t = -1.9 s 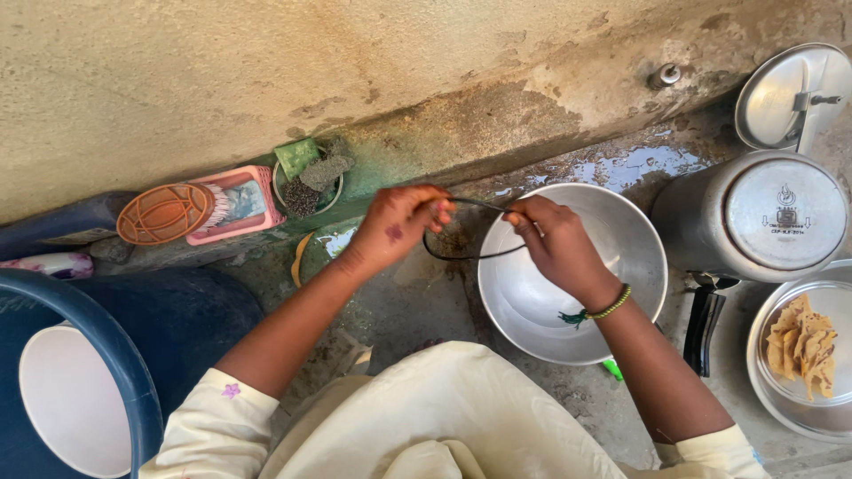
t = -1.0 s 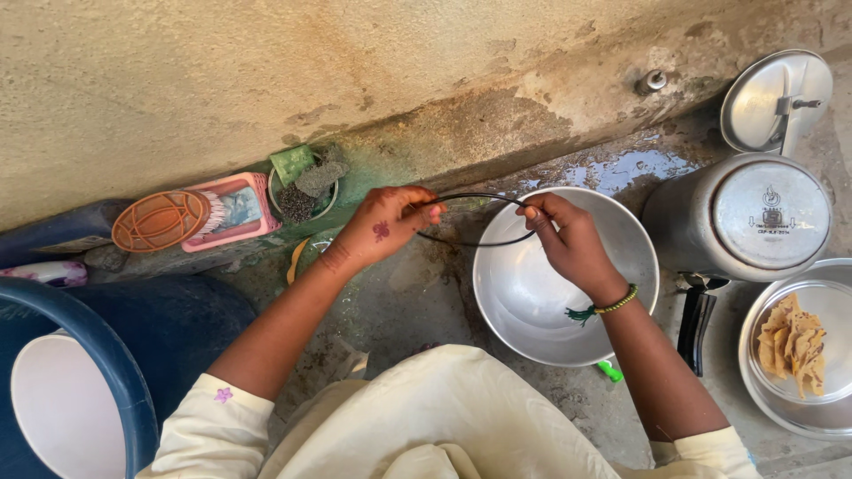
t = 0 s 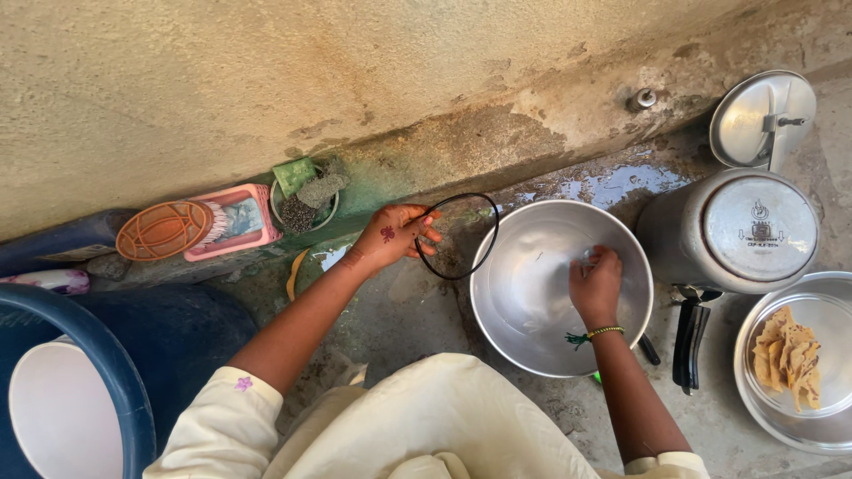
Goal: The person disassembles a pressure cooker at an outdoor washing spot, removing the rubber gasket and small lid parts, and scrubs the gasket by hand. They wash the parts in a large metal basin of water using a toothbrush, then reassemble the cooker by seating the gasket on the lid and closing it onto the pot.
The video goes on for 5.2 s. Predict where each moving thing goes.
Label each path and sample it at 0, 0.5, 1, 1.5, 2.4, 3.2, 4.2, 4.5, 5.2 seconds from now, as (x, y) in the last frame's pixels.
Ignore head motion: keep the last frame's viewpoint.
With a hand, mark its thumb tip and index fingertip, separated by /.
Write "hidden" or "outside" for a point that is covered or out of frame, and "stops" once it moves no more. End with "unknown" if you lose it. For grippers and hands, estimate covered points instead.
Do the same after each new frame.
black rubber gasket ring: (458, 236) (470, 242) (470, 257) (468, 247) (470, 266) (459, 304) (462, 271) (466, 272) (469, 257)
left hand: (429, 218)/(439, 215) (439, 233)/(449, 220) (449, 237)/(454, 233) (434, 233)/(441, 231) (444, 232)/(448, 222) (450, 237)/(460, 255) (434, 243)/(420, 232) (430, 245)/(416, 238) (422, 235)/(433, 239)
right hand: (576, 262)/(595, 249) (461, 255)/(438, 229) (485, 239)/(483, 225) (511, 240)/(512, 231) (507, 241)/(508, 239) (494, 262)/(491, 250) (518, 253)/(517, 250) (518, 252)/(517, 249) (519, 251)/(505, 261)

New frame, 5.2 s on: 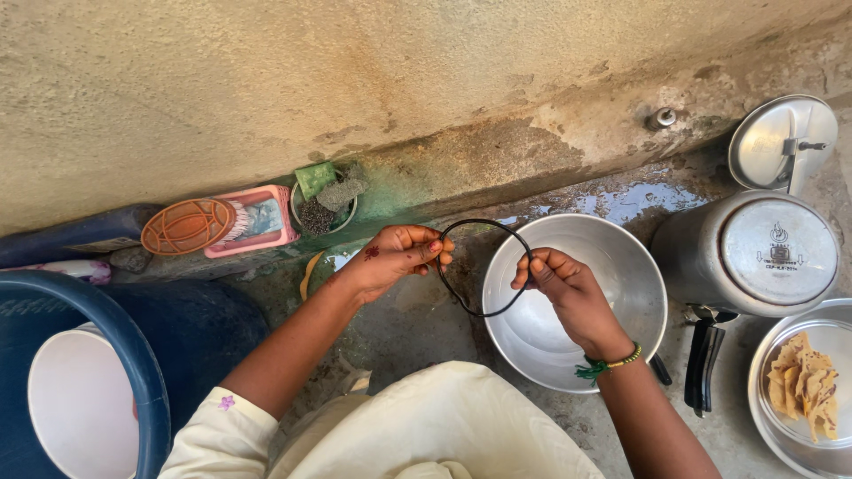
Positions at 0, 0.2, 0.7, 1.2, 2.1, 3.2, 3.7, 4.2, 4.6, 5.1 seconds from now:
black rubber gasket ring: (485, 267) (484, 255) (482, 262) (478, 269) (485, 325) (487, 316) (479, 312) (464, 294) (502, 286) (553, 286)
left hand: (439, 243)/(450, 247) (434, 237)/(447, 241) (430, 238)/(435, 232) (435, 245)/(445, 246) (485, 313)/(502, 301) (486, 316)/(503, 302) (480, 307)/(497, 293) (460, 264)/(469, 264) (465, 255)/(473, 245) (461, 279)/(467, 266)
right hand: (534, 264)/(519, 273) (547, 257)/(529, 263) (540, 260)/(532, 246) (535, 259)/(546, 238) (509, 304)/(511, 291) (505, 311)/(516, 300) (504, 298)/(506, 283) (504, 281)/(510, 275) (548, 277)/(544, 277) (592, 287)/(597, 273)

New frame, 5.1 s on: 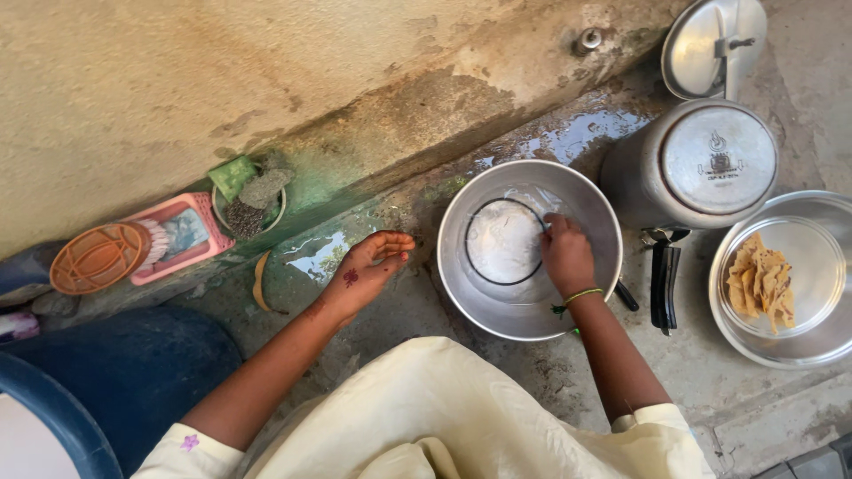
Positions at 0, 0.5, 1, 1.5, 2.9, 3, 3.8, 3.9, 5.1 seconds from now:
black rubber gasket ring: (506, 241) (509, 243) (502, 248) (505, 239) (655, 71) (702, 26) (654, 19) (655, 18) (710, 160)
left hand: (404, 258)/(409, 243) (399, 259)/(406, 249) (400, 258)/(406, 249) (450, 255)/(433, 225) (409, 255)/(408, 215) (410, 255)/(408, 216) (405, 263)/(406, 229) stops
right hand: (543, 234)/(546, 219) (548, 232)/(553, 223) (538, 234)/(547, 229) (549, 228)/(553, 221) (718, 118)/(723, 114) (742, 86)/(748, 84) (703, 44)/(707, 43) (705, 42)/(707, 44) (767, 199)/(767, 197)

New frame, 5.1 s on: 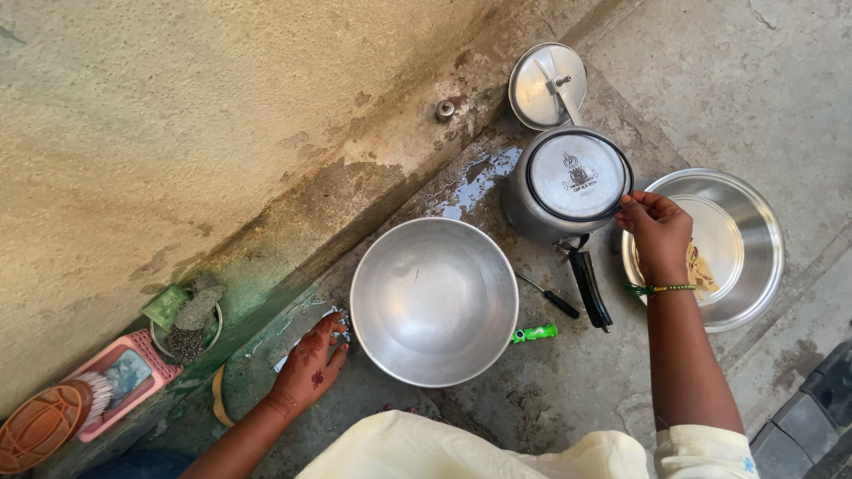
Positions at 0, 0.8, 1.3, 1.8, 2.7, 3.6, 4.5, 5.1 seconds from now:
black rubber gasket ring: (579, 176) (476, 87) (452, 116) (444, 120) stops
green toothbrush: (522, 335) (522, 335) (522, 335) (522, 335) (559, 337) (299, 350) (304, 370) (314, 356)
left hand: (345, 347)/(340, 314) (335, 354)/(331, 321) (337, 352)/(333, 322) (347, 346)/(340, 313) (353, 339)/(346, 308) (279, 303)/(296, 290) (315, 303)/(326, 310) (306, 303)/(323, 299)
right hand: (627, 198)/(628, 196) (469, 125)/(470, 121) (465, 157)/(453, 155) (492, 239)/(486, 227) (584, 347)/(586, 343) (409, 294)/(410, 281) (381, 299)/(371, 296) (423, 276)/(416, 282)

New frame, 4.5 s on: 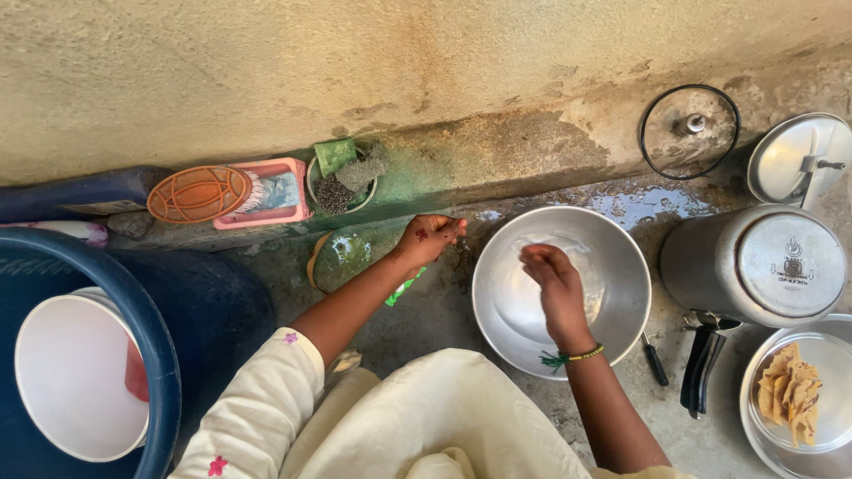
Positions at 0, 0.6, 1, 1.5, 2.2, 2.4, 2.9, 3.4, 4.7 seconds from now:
green toothbrush: (418, 271) (431, 266) (423, 275) (430, 258) (452, 208) (452, 223) (463, 210) (522, 137) (530, 125)
left hand: (465, 222)/(464, 234) (455, 218)/(464, 223) (472, 228)/(473, 233) (460, 215)/(471, 233) (477, 208)/(468, 202) (476, 195)/(471, 189) (473, 181)/(467, 174) (430, 183)/(430, 172) (430, 199)/(430, 190)
right hand: (536, 259)/(527, 249) (569, 263)/(557, 264) (504, 259)/(498, 250) (565, 283)/(570, 281) (482, 264)/(483, 240) (473, 263)/(477, 239) (461, 229)/(476, 214) (515, 154)/(524, 144) (523, 156)/(539, 133)

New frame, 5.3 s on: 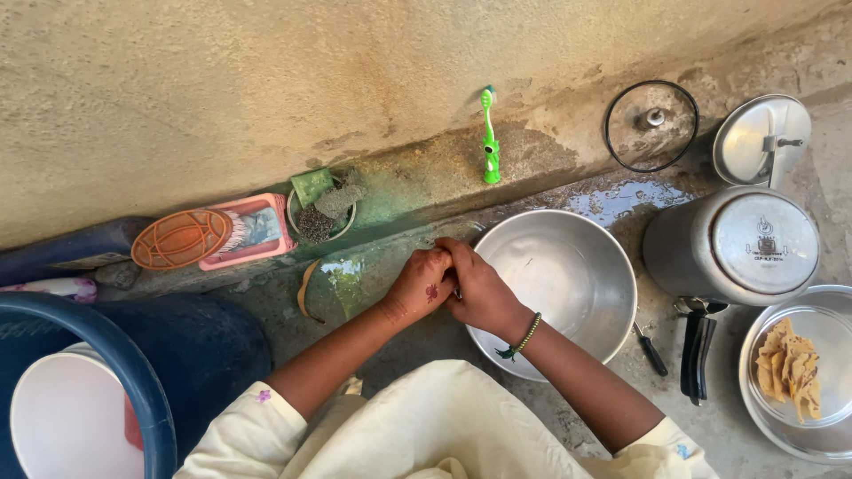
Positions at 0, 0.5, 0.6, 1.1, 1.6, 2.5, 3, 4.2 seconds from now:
left hand: (453, 274)/(456, 271) (463, 296)/(478, 287) (478, 298)/(490, 280) (474, 292)/(479, 276) (470, 267)/(478, 268) (471, 287)/(482, 270) (465, 280)/(476, 265) (472, 280)/(481, 264)
right hand: (449, 291)/(439, 244) (460, 305)/(462, 258) (482, 301)/(494, 253) (514, 265)/(523, 289) (445, 316)/(430, 299) (576, 320)/(581, 299) (682, 363)/(713, 353) (676, 342)/(690, 352)

